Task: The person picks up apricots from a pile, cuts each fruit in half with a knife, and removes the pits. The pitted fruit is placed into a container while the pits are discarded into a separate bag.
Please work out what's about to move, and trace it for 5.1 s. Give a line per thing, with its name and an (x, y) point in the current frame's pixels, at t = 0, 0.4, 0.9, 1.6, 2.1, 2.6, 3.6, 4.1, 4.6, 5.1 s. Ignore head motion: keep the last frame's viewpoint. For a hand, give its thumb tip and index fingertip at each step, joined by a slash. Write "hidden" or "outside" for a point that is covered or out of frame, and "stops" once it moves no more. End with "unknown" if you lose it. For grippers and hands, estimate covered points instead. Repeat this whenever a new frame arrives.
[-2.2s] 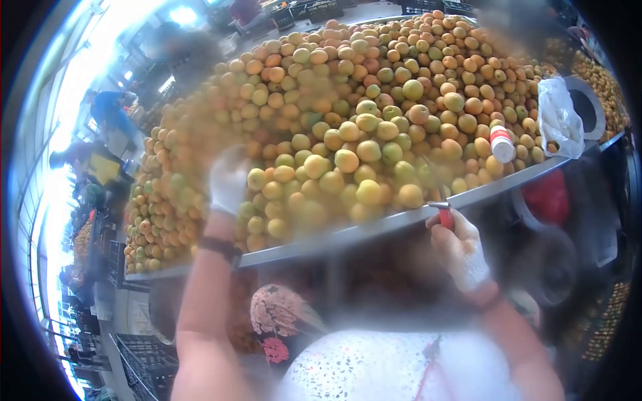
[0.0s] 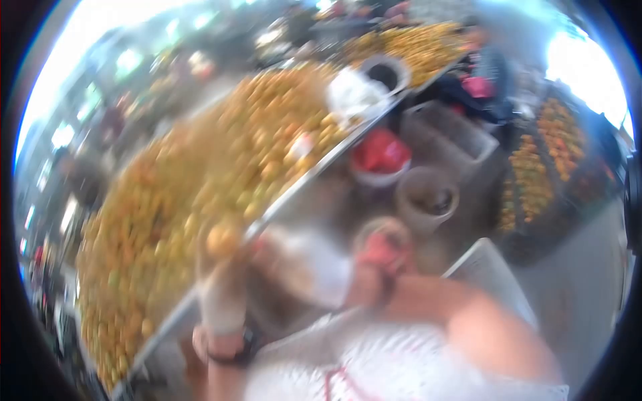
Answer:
red-handled knife with curved blade: (257, 241) (242, 234) (243, 231) (250, 237) (260, 248) hidden hidden (343, 183) (369, 196) (364, 193)
yellow-orange apricot: (223, 241) (230, 248) (232, 248) (224, 237) (236, 229) (240, 226) (241, 233) hidden hidden hidden
left hand: (233, 259)/(213, 219) (239, 269)/(225, 219) (242, 272)/(230, 225) (232, 249)/(222, 216) (223, 234)/(234, 216) (217, 220)/(247, 214) (243, 238)/(246, 221) (302, 236)/(320, 209) (314, 215)/(338, 202) (320, 207)/(344, 199)
right hand: (266, 250)/(262, 253) (257, 254)/(259, 246) (252, 253)/(257, 241) (271, 260)/(276, 253) (274, 261)/(275, 249) (278, 260)/(278, 257) (283, 260)/(285, 251) (338, 204)/(337, 191) (361, 229)/(370, 214) (353, 227)/(363, 213)

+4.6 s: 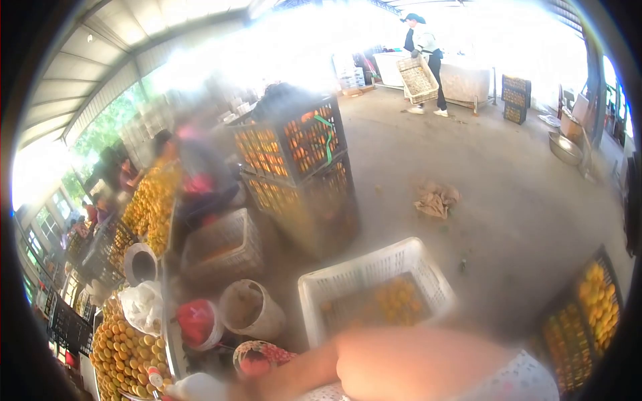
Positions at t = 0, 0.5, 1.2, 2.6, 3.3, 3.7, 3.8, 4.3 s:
red-handled knife with curved blade: (160, 396) (161, 395) outside hidden hidden hidden hidden hidden
left hand: outside/(190, 392) outside/(191, 386) outside unknown
right hand: outside/(173, 400) outside outside unknown

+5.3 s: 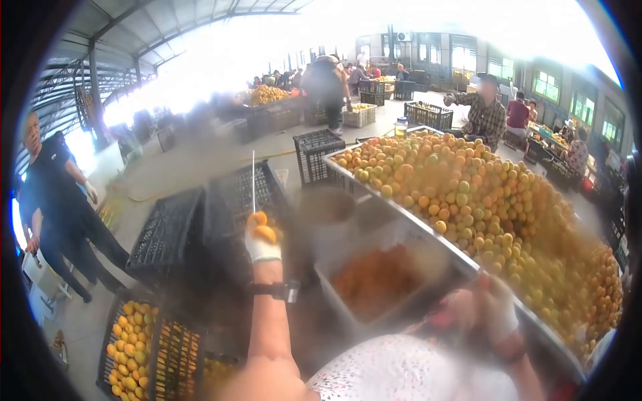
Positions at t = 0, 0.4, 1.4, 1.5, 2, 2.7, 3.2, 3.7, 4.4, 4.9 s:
red-handled knife with curved blade: (483, 277) (481, 268) (536, 293) (535, 295) (521, 291) (546, 294) (528, 319) (529, 322) (534, 329) (533, 328)
yellow-orange apricot: (262, 228) (297, 228) (469, 281) (470, 282) (474, 285) (491, 285) (505, 320) (512, 318) (510, 325) (423, 250)
left hand: (250, 216)/(256, 216) (292, 215)/(296, 213) (471, 260)/(479, 263) (475, 265)/(482, 264) (487, 280)/(494, 269) (496, 265)/(498, 263) (525, 309)/(525, 304) (525, 309)/(524, 308) (525, 317)/(523, 320) (443, 229)/(437, 223)
right hand: (478, 287)/(472, 286) (476, 281)/(466, 289) (518, 271)/(506, 274) (518, 273)/(506, 277) (535, 271)/(512, 280) (555, 282)/(546, 290) (532, 315)/(540, 296) (530, 314)/(536, 308) (530, 322)/(538, 308) (525, 327)/(533, 329)

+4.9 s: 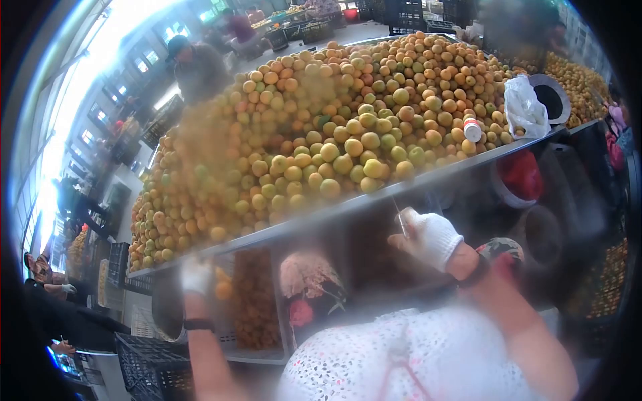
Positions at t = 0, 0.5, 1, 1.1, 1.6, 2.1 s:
red-handled knife with curved blade: (403, 225) (412, 203) (407, 209) (397, 205) (351, 223) (350, 219)
orange apricot with red blush: hidden hidden hidden (269, 145) (324, 219) (333, 229)
left hand: (211, 250)/(204, 249) (276, 144)/(280, 133) (273, 137)/(273, 136) (261, 133)/(268, 130) (293, 206)/(324, 193) (334, 237)/(338, 211)
right hand: (391, 239)/(405, 223) (391, 211)/(395, 202) (390, 212)/(393, 202) (390, 207)/(391, 207) (355, 236)/(357, 226) (354, 241)/(357, 232)

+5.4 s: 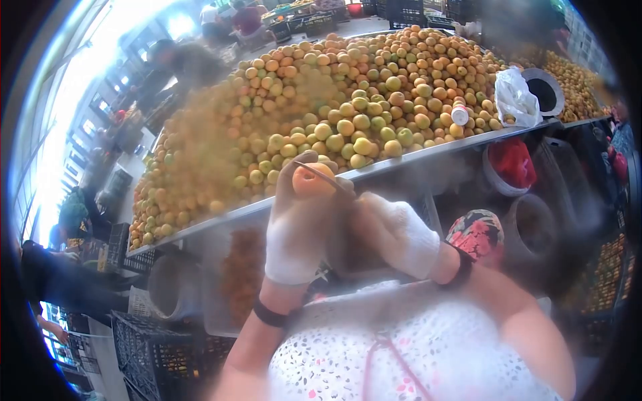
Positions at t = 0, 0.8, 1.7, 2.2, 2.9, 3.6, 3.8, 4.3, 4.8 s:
red-handled knife with curved blade: (343, 188) hidden hidden (379, 164) (357, 167) (302, 194) (326, 182) (318, 203) (358, 170)
orange apricot with red blush: (313, 180) (338, 160) (319, 175) (354, 183) (357, 192) (319, 220) (328, 228) (334, 240) (320, 220)
left hand: (322, 199)/(314, 158) (327, 167)/(334, 147) (323, 177)/(334, 165) (349, 193)/(352, 172) (363, 205)/(362, 176) (291, 198)/(317, 199) (290, 196)/(328, 196) (307, 203)/(332, 199) (305, 204)/(323, 202)
right hand: (354, 217)/(355, 217) (362, 193)/(356, 195) (350, 210)/(349, 203) (369, 185)/(376, 176) (347, 183)/(348, 179) (316, 219)/(314, 204) (330, 209)/(330, 187) (335, 226)/(327, 207) (350, 207)/(346, 197)

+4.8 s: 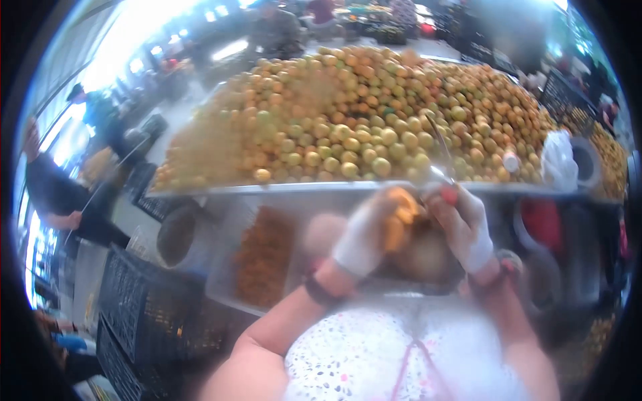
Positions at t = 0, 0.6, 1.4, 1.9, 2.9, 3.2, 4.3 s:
red-handled knife with curved blade: (446, 180) (411, 200) (432, 174) (439, 171) (510, 227) (496, 212) (474, 232)
orange apricot with red blush: (399, 215) (389, 196) (422, 214) (391, 207) (417, 216) (422, 211) (403, 213)
left hand: (392, 195)/(406, 199) (384, 184)/(395, 180) (427, 219)/(424, 177) (388, 203)/(393, 180) (428, 234)/(425, 195) (435, 225)/(435, 193) (404, 198)/(406, 191)
right hand: (430, 210)/(429, 200) (398, 218)/(411, 203) (436, 193)/(420, 194) (432, 191)/(423, 184) (469, 201)/(458, 226) (468, 189)/(457, 209) (447, 212)/(447, 206)

